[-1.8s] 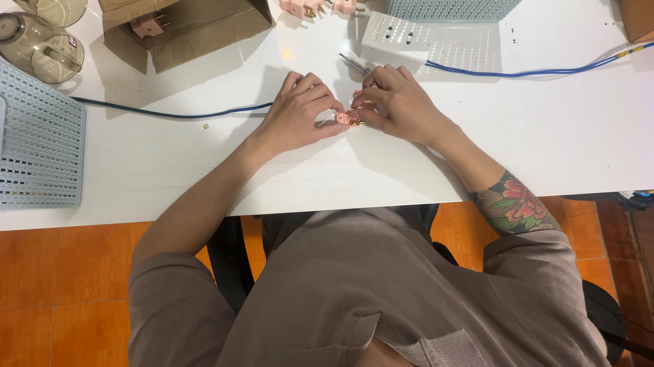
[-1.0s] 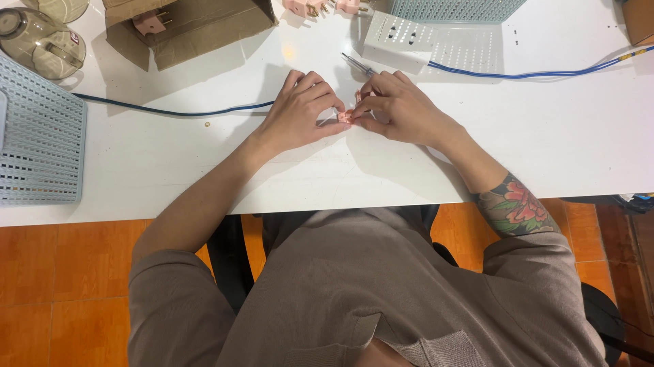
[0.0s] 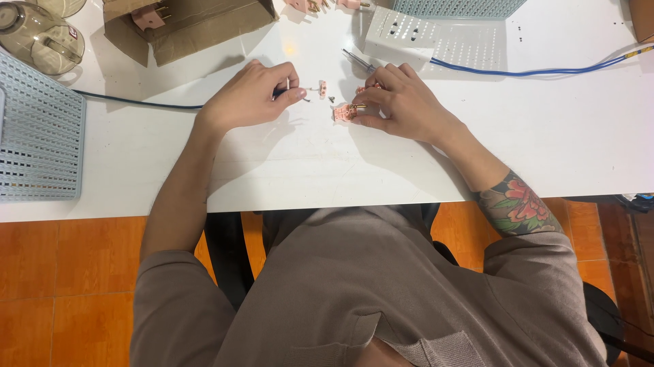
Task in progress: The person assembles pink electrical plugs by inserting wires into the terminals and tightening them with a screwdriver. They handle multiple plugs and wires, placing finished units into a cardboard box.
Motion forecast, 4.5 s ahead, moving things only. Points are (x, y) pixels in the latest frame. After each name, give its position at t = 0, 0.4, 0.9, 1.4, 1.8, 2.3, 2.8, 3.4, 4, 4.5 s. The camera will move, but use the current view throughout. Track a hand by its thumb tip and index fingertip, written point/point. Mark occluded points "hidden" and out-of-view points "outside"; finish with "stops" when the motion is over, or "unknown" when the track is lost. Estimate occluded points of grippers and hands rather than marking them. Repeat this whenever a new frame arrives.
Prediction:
dark blue cable with stripped ends: (186, 107) (203, 103) (205, 103) (210, 102) (211, 102) (211, 102) (213, 101) (211, 101) (212, 100) (206, 100)
left hand: (302, 94)/(289, 98) (333, 103)/(322, 103) (336, 107)/(323, 113) (334, 95)/(320, 109) (333, 96)/(318, 110) (335, 95)/(322, 105) (334, 94)/(321, 106) (330, 87)/(319, 99) (344, 120)/(328, 101) (341, 115)/(324, 109)
right hand: (354, 121)/(355, 103) (346, 115)/(344, 94) (350, 104)/(349, 100) (357, 90)/(358, 85) (355, 89)/(355, 87) (354, 94)/(357, 87) (352, 92)/(353, 91) (348, 96)/(351, 89) (358, 107)/(359, 96) (358, 108)/(359, 100)

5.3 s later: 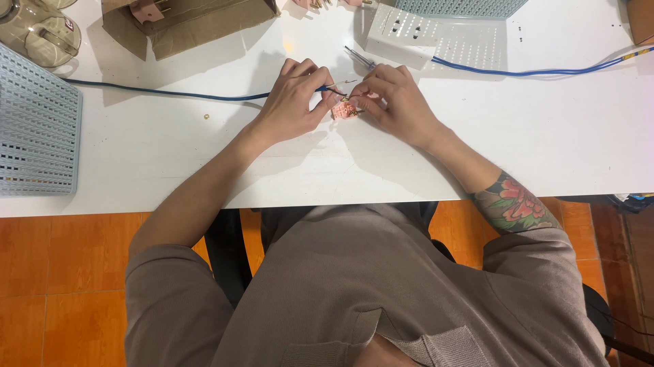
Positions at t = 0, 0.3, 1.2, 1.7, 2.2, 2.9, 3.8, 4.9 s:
brass plug pin: (348, 99) (347, 99) (349, 98) (365, 84) (364, 84) (361, 85) (357, 89) (358, 100)
left hand: (337, 96)/(327, 94) (334, 94)/(333, 95) (339, 94)/(326, 95) (331, 78)/(319, 95) (334, 85)/(322, 100) (335, 86)/(323, 100) (335, 89)/(324, 103) (339, 122)/(342, 92)
right hand: (351, 102)/(354, 99) (347, 105)/(351, 103) (349, 102)/(346, 94) (358, 90)/(360, 85) (360, 88)/(361, 82) (358, 88)/(360, 83) (353, 91)/(353, 85) (350, 105)/(351, 101)

